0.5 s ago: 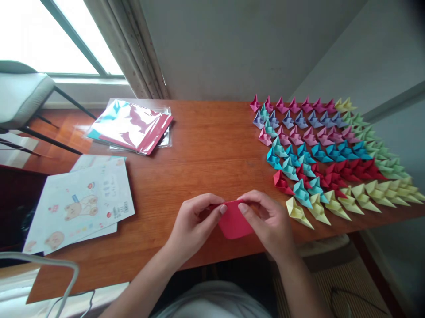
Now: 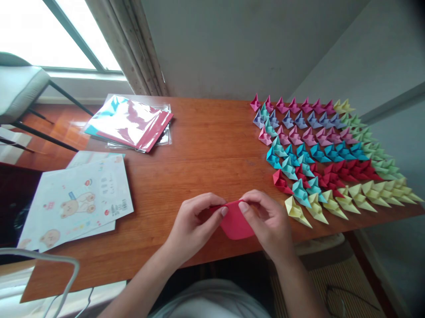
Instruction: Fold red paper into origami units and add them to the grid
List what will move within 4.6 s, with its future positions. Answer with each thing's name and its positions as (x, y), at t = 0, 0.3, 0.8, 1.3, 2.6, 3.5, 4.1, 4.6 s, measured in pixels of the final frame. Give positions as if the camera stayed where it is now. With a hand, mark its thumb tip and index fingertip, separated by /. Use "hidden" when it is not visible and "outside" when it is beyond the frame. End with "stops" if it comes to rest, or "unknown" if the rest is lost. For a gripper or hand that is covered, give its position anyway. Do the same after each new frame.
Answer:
red origami paper: (236, 220) (237, 220) (236, 220) (230, 217) (237, 213) (231, 219) (229, 216) (232, 210)
left hand: (228, 210)/(227, 215) (229, 210)/(228, 217) (229, 210)/(228, 217) (223, 204)/(218, 202) (222, 207)/(222, 200) (216, 202)/(214, 203) (215, 199)/(215, 203) (219, 205)/(218, 209)
right hand: (241, 205)/(240, 207) (241, 205)/(240, 208) (243, 205)/(242, 210) (247, 207)/(244, 210) (255, 209)/(252, 212) (247, 205)/(246, 208) (246, 201)/(245, 204) (251, 197)/(249, 198)

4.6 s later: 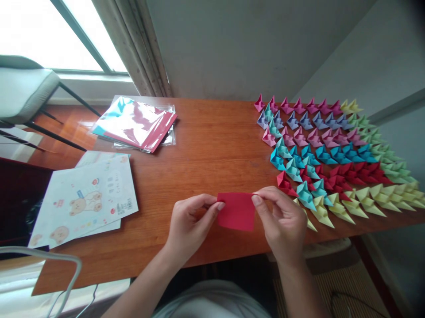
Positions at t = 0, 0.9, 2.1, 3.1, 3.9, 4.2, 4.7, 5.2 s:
red origami paper: (236, 211) (243, 200) (241, 227) (223, 211) (225, 209) (222, 209) stops
left hand: (222, 205)/(221, 210) (222, 205)/(218, 218) (225, 211)/(227, 203) (205, 217)/(212, 211) (207, 210)/(215, 199) stops
right hand: (255, 198)/(253, 200) (261, 192)/(260, 191) (253, 201)/(246, 207) (247, 195)/(245, 197) (243, 195)/(240, 196) (241, 215)/(228, 210) (236, 223)/(224, 217) (238, 222)/(224, 218)

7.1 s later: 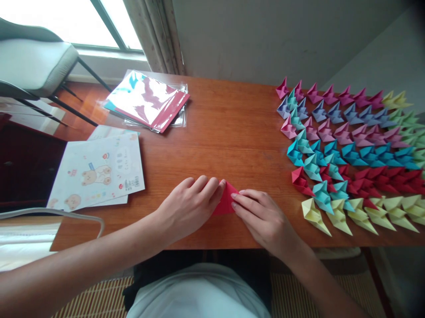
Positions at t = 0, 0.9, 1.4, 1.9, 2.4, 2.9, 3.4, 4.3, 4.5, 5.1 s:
red origami paper: (225, 200) (227, 194) (227, 195) (227, 194) (233, 199) (234, 198) (234, 197) (230, 189) (238, 196) (230, 194)
left hand: (213, 197)/(222, 184) (223, 208)/(230, 198) (223, 210)/(230, 200) (222, 218)/(230, 202) (225, 219)/(230, 199) (226, 218)/(231, 197) (225, 217)/(231, 198) (232, 206)/(235, 198) (225, 199)/(229, 198) (212, 194)/(222, 183)
right hand: (242, 213)/(230, 207) (242, 213)/(229, 206) (242, 214)/(227, 207) (242, 207)/(230, 203) (229, 180)/(235, 184) (248, 195)/(256, 196) (264, 205)/(266, 205) (222, 230)/(216, 230) (219, 239)/(219, 224) (250, 189)/(251, 192)

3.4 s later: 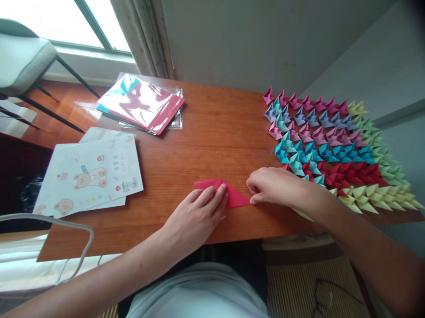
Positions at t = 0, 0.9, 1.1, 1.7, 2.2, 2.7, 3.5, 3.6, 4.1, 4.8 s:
red origami paper: (230, 194) (228, 185) (236, 190) (227, 191) (226, 191) (224, 193) (224, 194) (224, 194) (227, 195) (229, 195)
left hand: (223, 212)/(227, 195) (231, 199)/(233, 193) (224, 194)/(227, 192) (210, 191)/(219, 182) (211, 193)/(220, 181) (210, 193)/(221, 180) (211, 193)/(220, 180) (211, 193)/(220, 181) (216, 201)/(225, 187) (213, 201)/(225, 189)
right hand: (257, 200)/(259, 199) (222, 222)/(218, 222) (221, 229)/(221, 215) (245, 185)/(245, 188) (245, 188)/(238, 178) (240, 204)/(225, 196) (238, 205)/(227, 197) (239, 205)/(227, 197) (238, 204)/(226, 197) (225, 177)/(231, 180)

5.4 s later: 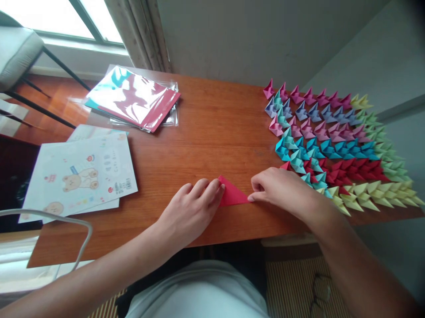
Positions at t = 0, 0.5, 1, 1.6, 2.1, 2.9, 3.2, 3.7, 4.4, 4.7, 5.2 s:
red origami paper: (228, 193) (227, 192) (229, 194) (235, 200) (234, 198) (237, 191) (235, 184) (238, 196) (223, 198) (225, 192) (222, 194)
left hand: (211, 201)/(223, 188) (212, 199)/(224, 185) (231, 207)/(232, 178) (242, 215)/(241, 185) (239, 209)/(238, 185) (236, 198)/(235, 178) (236, 199)/(232, 174) (230, 195)/(235, 177) (229, 188)/(227, 184) (229, 192)/(226, 190) (228, 195)/(228, 194)
right hand: (252, 197)/(264, 198) (243, 198)/(248, 201) (250, 184)/(247, 189) (238, 191)/(240, 172) (235, 192)/(239, 169) (247, 192)/(241, 171) (235, 195)/(232, 178) (243, 188)/(235, 174) (239, 199)/(224, 182) (245, 182)/(237, 174) (230, 180)/(228, 186)

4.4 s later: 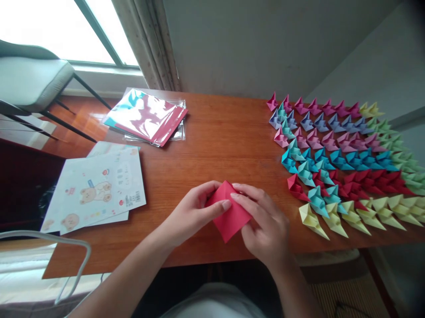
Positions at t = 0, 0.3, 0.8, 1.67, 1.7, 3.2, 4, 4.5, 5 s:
red origami paper: (228, 213) (231, 206) (228, 209) (231, 221) (231, 221) (229, 200) (232, 198) (234, 198) (227, 198)
left hand: (235, 204)/(233, 198) (235, 207)/(232, 204) (234, 210)/(234, 208) (234, 207)/(220, 223) (234, 206)/(220, 223) (217, 193)/(221, 188) (233, 214)/(236, 193) (234, 214)/(236, 194) (208, 190)/(210, 183)
right hand: (245, 214)/(229, 198) (251, 196)/(243, 188) (236, 194)/(234, 201) (234, 194)/(233, 201) (234, 193)/(233, 202) (240, 191)/(239, 195) (248, 195)/(242, 194) (246, 198)/(241, 193) (249, 195)/(242, 190)

